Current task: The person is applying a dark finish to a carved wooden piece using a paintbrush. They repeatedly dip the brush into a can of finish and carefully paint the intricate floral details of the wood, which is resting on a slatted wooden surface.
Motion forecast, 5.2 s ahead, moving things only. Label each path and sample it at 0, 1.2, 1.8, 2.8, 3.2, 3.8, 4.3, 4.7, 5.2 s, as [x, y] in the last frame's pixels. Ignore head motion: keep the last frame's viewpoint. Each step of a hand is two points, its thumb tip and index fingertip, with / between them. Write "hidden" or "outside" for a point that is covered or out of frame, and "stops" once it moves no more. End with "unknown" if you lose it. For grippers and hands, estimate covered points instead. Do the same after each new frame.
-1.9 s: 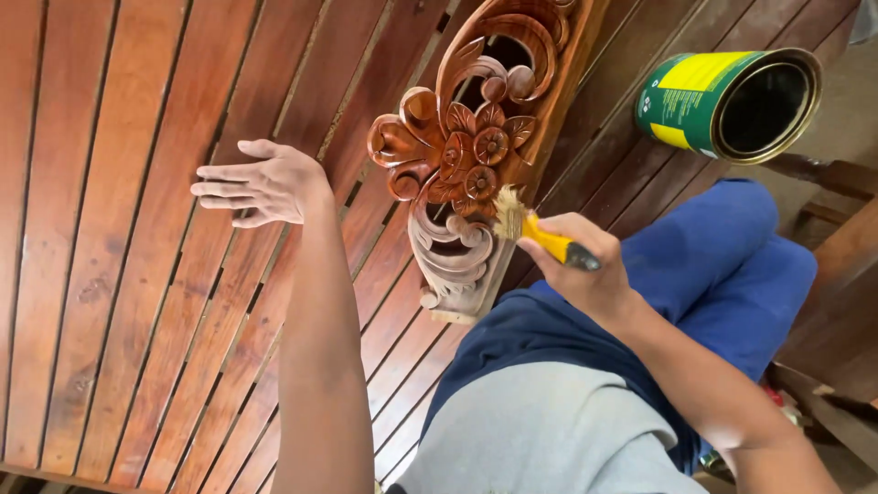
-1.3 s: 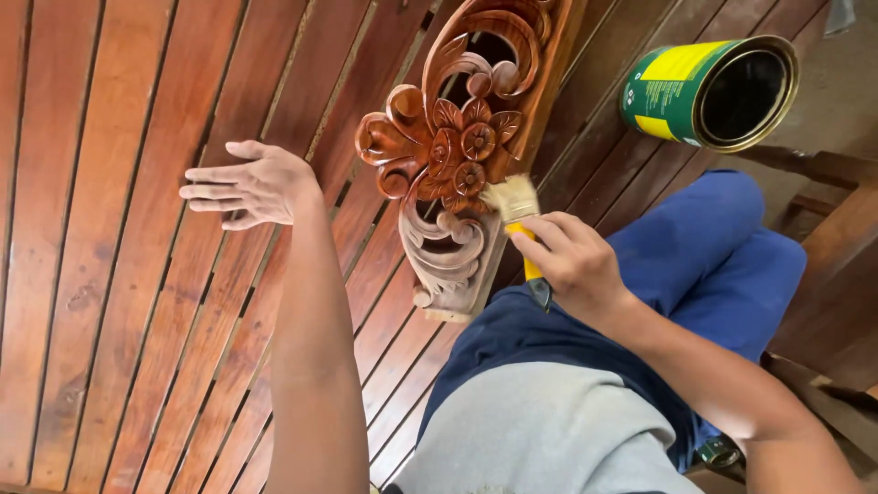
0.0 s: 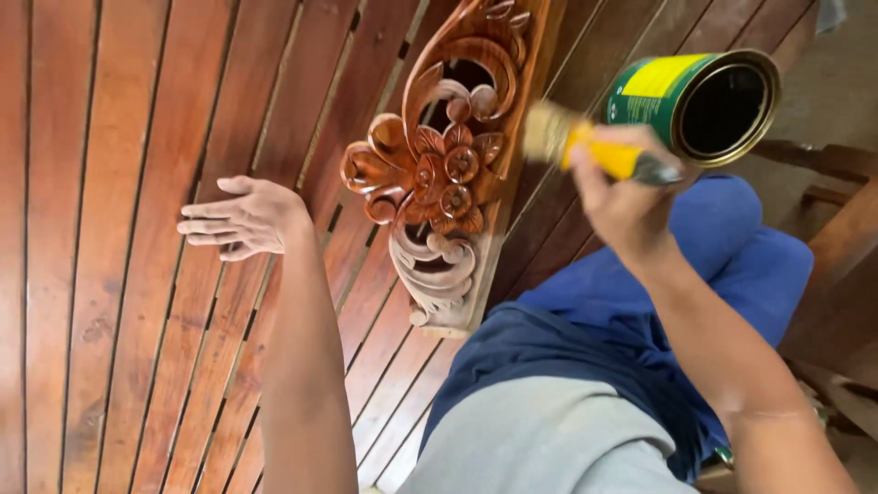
yellow-handled paintbrush: [597, 150] outside [855, 127] outside [619, 265] [528, 221] [495, 129] [496, 103] [438, 100]
left hand: [223, 183]/[186, 211] [392, 231]/[379, 216] [669, 234]/[694, 176] [629, 205]/[680, 163] [370, 259]/[383, 255] [246, 214]/[210, 223] [244, 213]/[205, 224] [240, 214]/[200, 227] [238, 213]/[195, 226]
right hand: [569, 154]/[588, 149] outside [828, 125]/[843, 110] outside [624, 277]/[619, 275] [534, 229]/[522, 229] [490, 135]/[488, 130] [488, 115]/[488, 100] [439, 112]/[434, 95]

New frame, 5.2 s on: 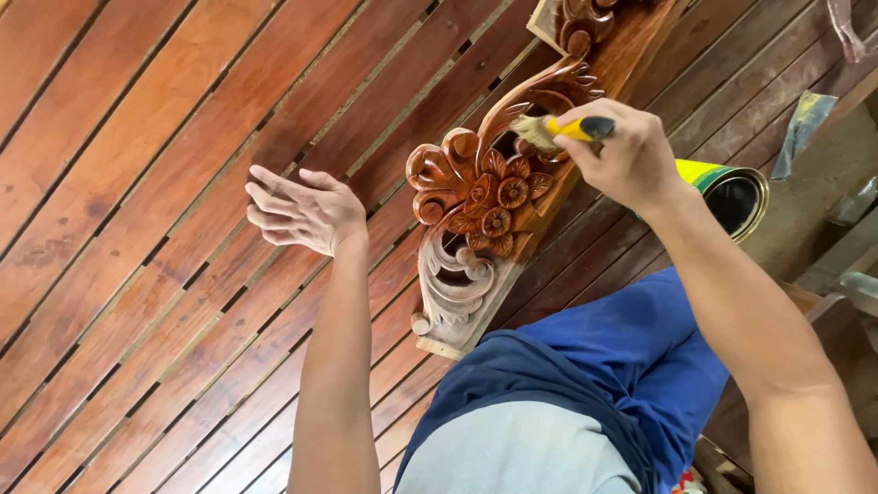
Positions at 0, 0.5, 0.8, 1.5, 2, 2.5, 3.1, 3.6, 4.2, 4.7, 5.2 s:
yellow-handled paintbrush: [561, 129] [583, 105] [540, 135] [526, 124] [526, 151] [575, 135] [577, 110] [578, 110] [579, 110] [673, 66] [613, 144]
right hand: [555, 138]/[561, 124] [569, 111]/[579, 101] [529, 142]/[532, 136] [529, 125]/[526, 125] [528, 164]/[518, 163] [577, 126]/[586, 128] [567, 120]/[565, 104] [562, 122]/[565, 109] [573, 116]/[575, 104] [656, 66]/[673, 50] [604, 150]/[618, 135]

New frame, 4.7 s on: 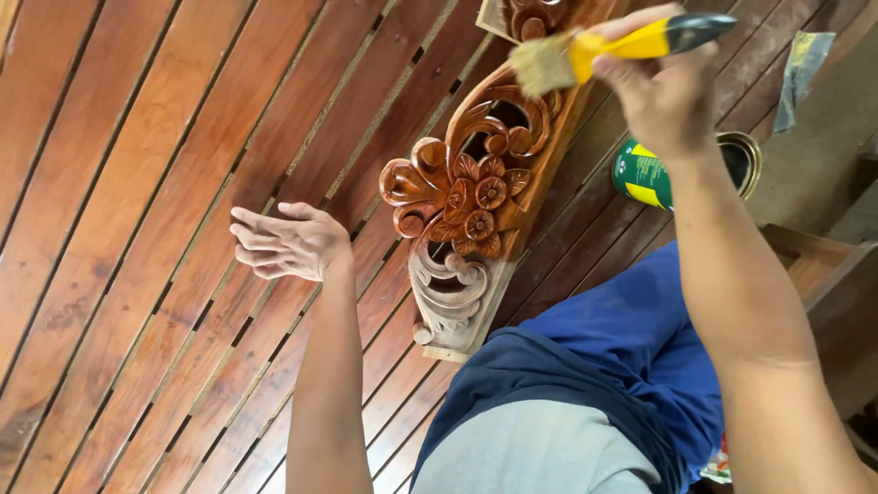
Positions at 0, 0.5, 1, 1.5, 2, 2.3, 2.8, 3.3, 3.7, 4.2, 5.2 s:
yellow-handled paintbrush: [610, 51] [570, 137] [603, 157] [710, 269] [846, 191] [781, 184] [845, 173] outside [816, 251] [629, 176] [555, 192]
left hand: [279, 207]/[233, 214] [278, 207]/[234, 216] [280, 211]/[238, 219] [431, 338]/[394, 317] [494, 365]/[453, 329] [494, 367]/[465, 336] [492, 344]/[464, 312] [380, 309]/[326, 296] [231, 263]/[188, 297] [232, 245]/[190, 277] [231, 236]/[185, 276]
right hand: [593, 54]/[609, 34] [561, 145]/[572, 127] [594, 152]/[603, 149] [700, 270]/[712, 258] [840, 185]/[844, 172] [767, 189]/[772, 170] [844, 161]/[841, 164] outside [843, 256]/[836, 235] [602, 181]/[617, 164] [538, 190]/[548, 179]

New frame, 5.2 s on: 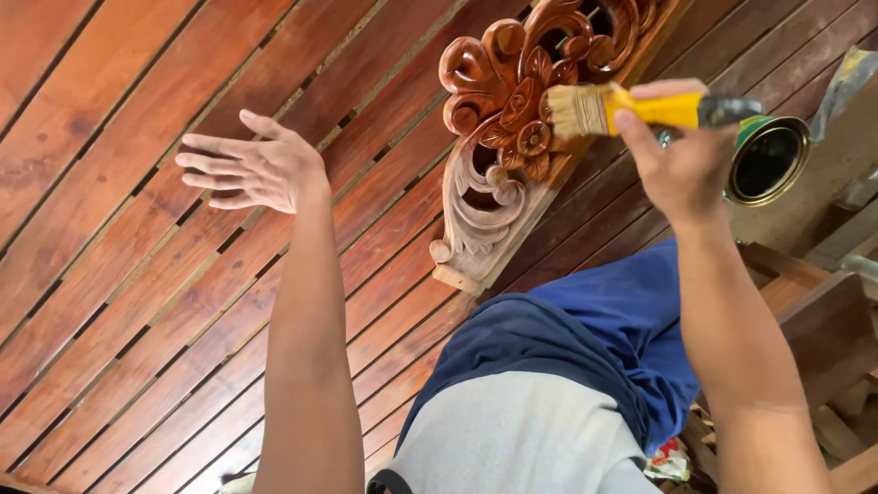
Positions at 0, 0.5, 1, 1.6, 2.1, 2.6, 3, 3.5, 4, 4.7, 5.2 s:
yellow-handled paintbrush: [642, 111] [579, 176] [560, 175] [516, 198] [514, 197] [516, 158] [530, 142] [542, 133] [480, 232] [544, 126] [576, 138]
right hand: [623, 106]/[638, 96] [564, 178]/[574, 162] [545, 176]/[550, 170] [508, 206]/[511, 193] [506, 202]/[508, 191] [503, 158]/[510, 147] [522, 141]/[542, 137] [537, 120]/[552, 126] [470, 241]/[475, 228] [524, 120]/[545, 119] [547, 139]/[560, 122]

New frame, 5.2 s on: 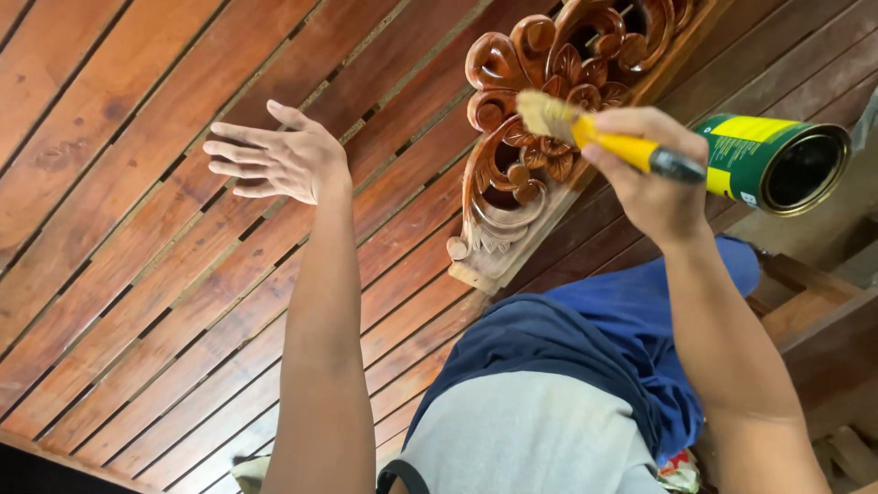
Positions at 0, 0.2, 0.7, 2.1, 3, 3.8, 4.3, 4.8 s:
yellow-handled paintbrush: [604, 139] [581, 166] [602, 157] outside outside outside [631, 289] [555, 304]
right hand: [573, 139]/[587, 121] [569, 167]/[566, 166] [580, 150]/[598, 142] outside outside outside [628, 287]/[637, 271] [550, 292]/[564, 284]

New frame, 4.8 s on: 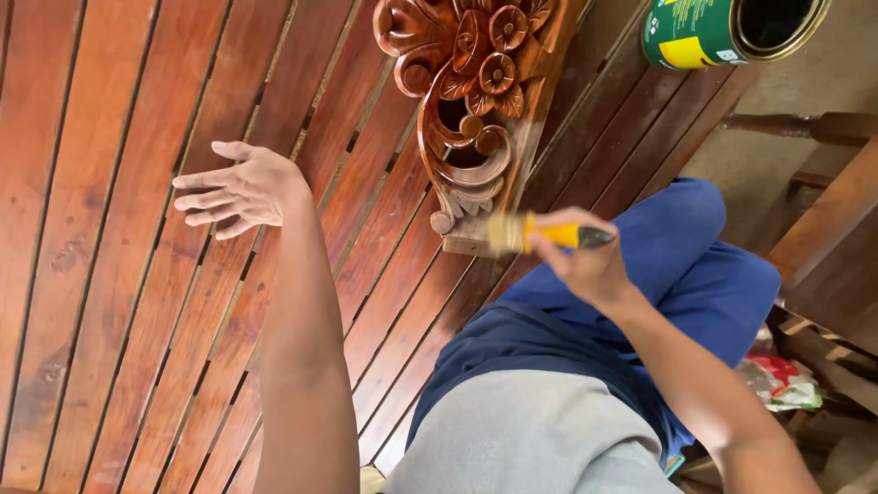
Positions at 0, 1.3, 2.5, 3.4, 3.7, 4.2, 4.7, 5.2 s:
yellow-handled paintbrush: [542, 235] [546, 276] [492, 269] [470, 272] [492, 217] [502, 232] [502, 253] [556, 201]
right hand: [533, 224]/[545, 211] [540, 276]/[547, 263] [490, 278]/[478, 273] [470, 270]/[458, 261] [487, 234]/[480, 226] [495, 233]/[504, 222] [504, 248]/[521, 251] [550, 213]/[569, 216]

